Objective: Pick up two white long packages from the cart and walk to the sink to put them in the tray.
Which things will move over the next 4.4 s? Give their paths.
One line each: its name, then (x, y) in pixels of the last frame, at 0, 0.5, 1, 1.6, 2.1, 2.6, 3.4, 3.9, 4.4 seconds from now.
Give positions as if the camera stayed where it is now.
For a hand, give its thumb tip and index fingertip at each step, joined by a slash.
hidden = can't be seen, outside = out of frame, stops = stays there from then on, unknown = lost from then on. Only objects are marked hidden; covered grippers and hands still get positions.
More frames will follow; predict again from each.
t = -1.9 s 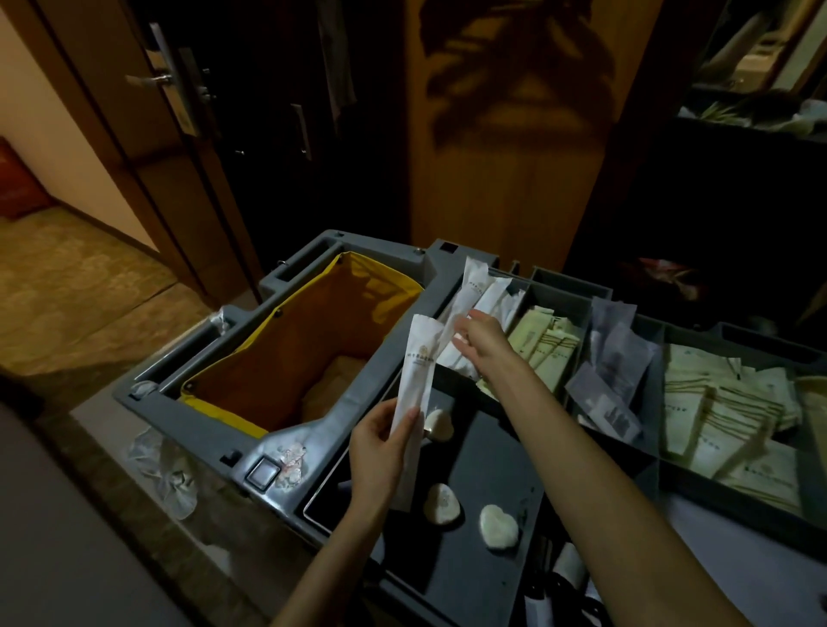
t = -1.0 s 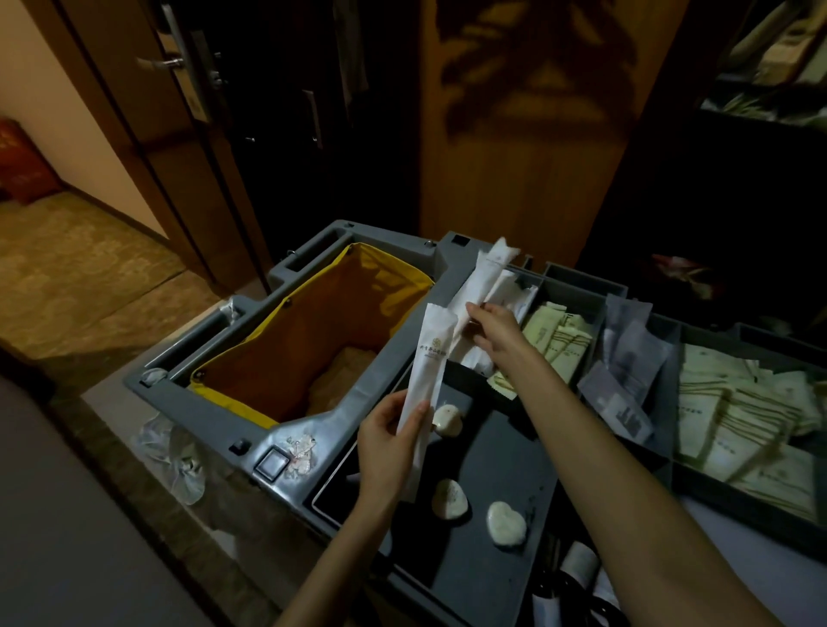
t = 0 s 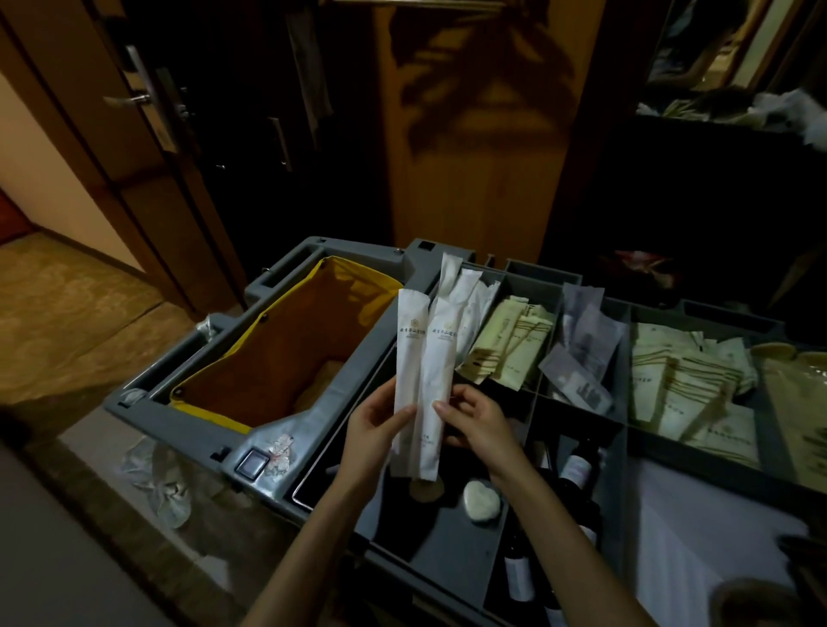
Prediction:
long white package: (407, 381) (410, 388) (440, 377) (715, 512) outside hidden hidden hidden hidden
long white package: (438, 385) (435, 390) (467, 375) (753, 554) outside hidden hidden hidden hidden
left hand: (414, 407)/(408, 375) (422, 414)/(414, 386) (456, 402)/(451, 378) (692, 544)/(724, 520) outside unknown
right hand: (433, 402)/(432, 394) (431, 406)/(433, 397) (464, 394)/(466, 380) (709, 562)/(717, 543) outside unknown

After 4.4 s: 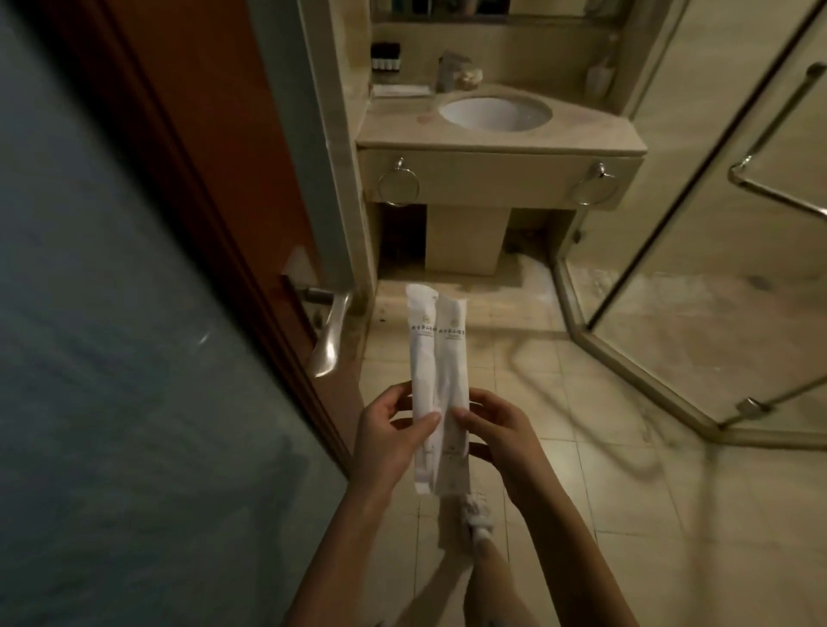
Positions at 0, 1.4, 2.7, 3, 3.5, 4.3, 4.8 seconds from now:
long white package: (424, 385) (427, 107) (395, 88) (395, 94) (396, 100) (399, 98) (401, 95)
long white package: (452, 392) (450, 87) (408, 73) (398, 91) (398, 90) (401, 85) hidden
left hand: (442, 411)/(425, 382) (438, 112)/(432, 115) (403, 84)/(400, 88) (403, 90)/(401, 96) (403, 96)/(401, 101) (402, 94)/(403, 101) (409, 94)/(408, 100)
right hand: (453, 408)/(449, 393) (453, 93)/(450, 92) (418, 73)/(416, 76) (408, 87)/(404, 90) (407, 94)/(402, 91) (413, 87)/(405, 87) (415, 93)/(410, 89)

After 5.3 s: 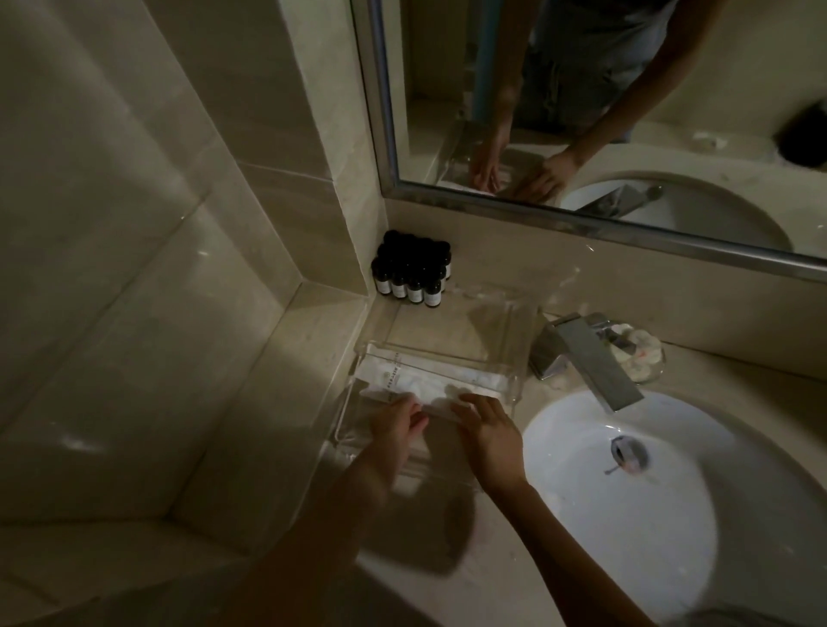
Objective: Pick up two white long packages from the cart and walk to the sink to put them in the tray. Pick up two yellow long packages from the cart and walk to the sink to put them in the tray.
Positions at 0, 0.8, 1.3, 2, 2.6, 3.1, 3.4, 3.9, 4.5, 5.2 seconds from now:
left hand: (419, 403)/(422, 404) (422, 403)/(424, 398) (411, 419)/(413, 412) (391, 472)/(392, 444) (293, 613)/(294, 598) outside unknown
right hand: (458, 434)/(452, 408) (467, 440)/(457, 415) (471, 442)/(457, 422) (464, 449)/(459, 439) (348, 574)/(344, 562) outside outside unknown

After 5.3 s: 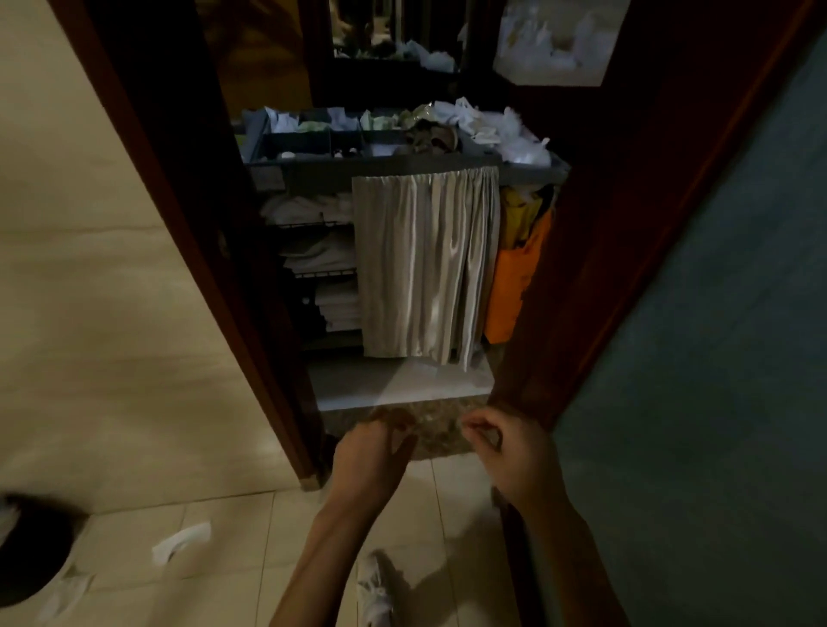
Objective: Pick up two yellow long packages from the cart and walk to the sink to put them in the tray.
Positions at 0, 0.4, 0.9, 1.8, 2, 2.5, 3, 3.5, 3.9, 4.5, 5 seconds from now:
long yellow striped package: hidden hidden hidden hidden hidden (309, 132) (309, 132) (311, 120) (300, 118) (285, 123) (284, 133)
left hand: (416, 434)/(415, 421) (390, 316)/(394, 308) (390, 228)/(389, 226) (357, 153)/(358, 156) (326, 136)/(327, 132) (299, 138)/(299, 129) (293, 134)/(294, 124) (295, 132)/(295, 117) (291, 119)/(288, 102) (286, 119)/(288, 123) (282, 129)/(286, 125)
right hand: (461, 431)/(460, 421) (414, 303)/(423, 322) (405, 211)/(402, 207) (373, 166)/(370, 162) (347, 139)/(344, 138) (322, 133)/(320, 132) (300, 127)/(313, 121) (310, 123)/(314, 125) (300, 112)/(296, 107) (302, 116)/(308, 117) (301, 130)/(315, 124)

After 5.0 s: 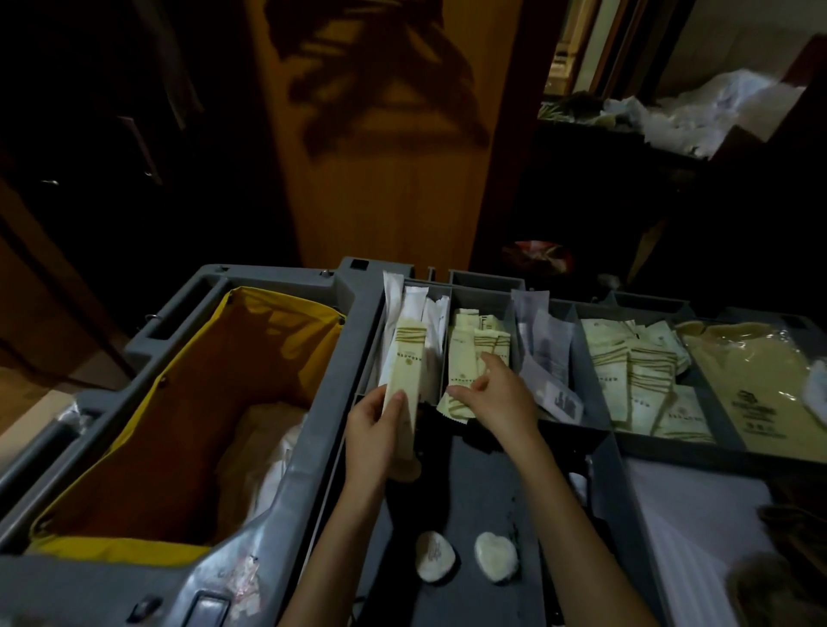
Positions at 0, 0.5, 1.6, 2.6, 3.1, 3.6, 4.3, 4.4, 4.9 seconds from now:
long yellow striped package: (403, 388) (399, 381) (451, 385) (438, 383) (459, 397) (524, 443) outside outside hidden
long yellow striped package: (491, 354) (477, 368) (475, 407) (458, 387) (485, 400) (552, 463) outside outside hidden
left hand: (399, 392)/(412, 389) (404, 400)/(398, 377) (443, 404)/(457, 395) (451, 416)/(444, 408) (472, 435)/(462, 430) (515, 477)/(518, 468) outside outside unknown
right hand: (444, 384)/(481, 351) (478, 384)/(487, 371) (500, 345)/(498, 363) (451, 387)/(453, 377) (479, 411)/(482, 405) (543, 469)/(544, 455) outside outside unknown

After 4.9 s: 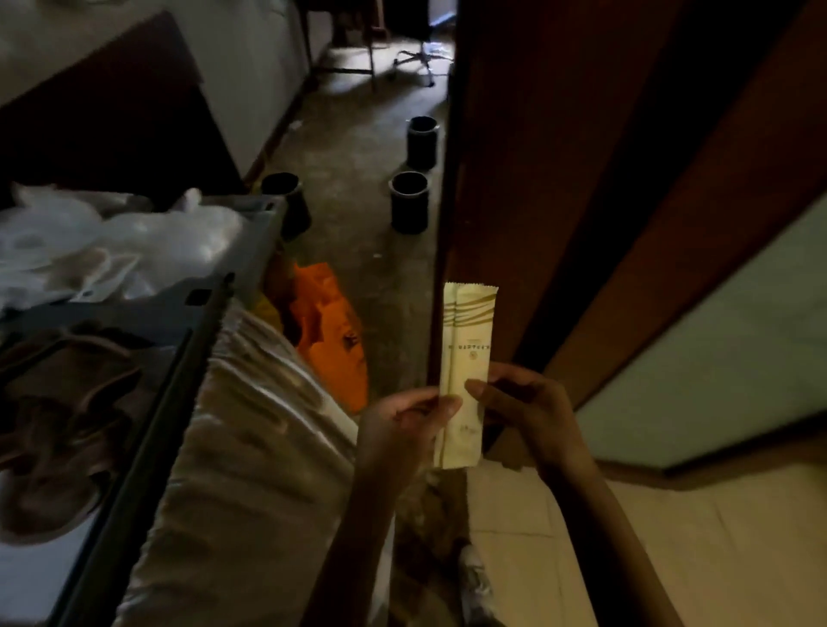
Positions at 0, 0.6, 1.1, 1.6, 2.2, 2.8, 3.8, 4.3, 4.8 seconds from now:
long yellow striped package: (446, 372) (644, 387) outside outside outside outside outside outside outside
long yellow striped package: (469, 375) (667, 403) outside outside outside outside outside outside outside
left hand: (456, 404)/(454, 392) (637, 414)/(642, 401) outside outside outside outside outside outside outside
right hand: (475, 388)/(468, 369) (668, 414)/(672, 390) outside outside outside outside outside outside outside

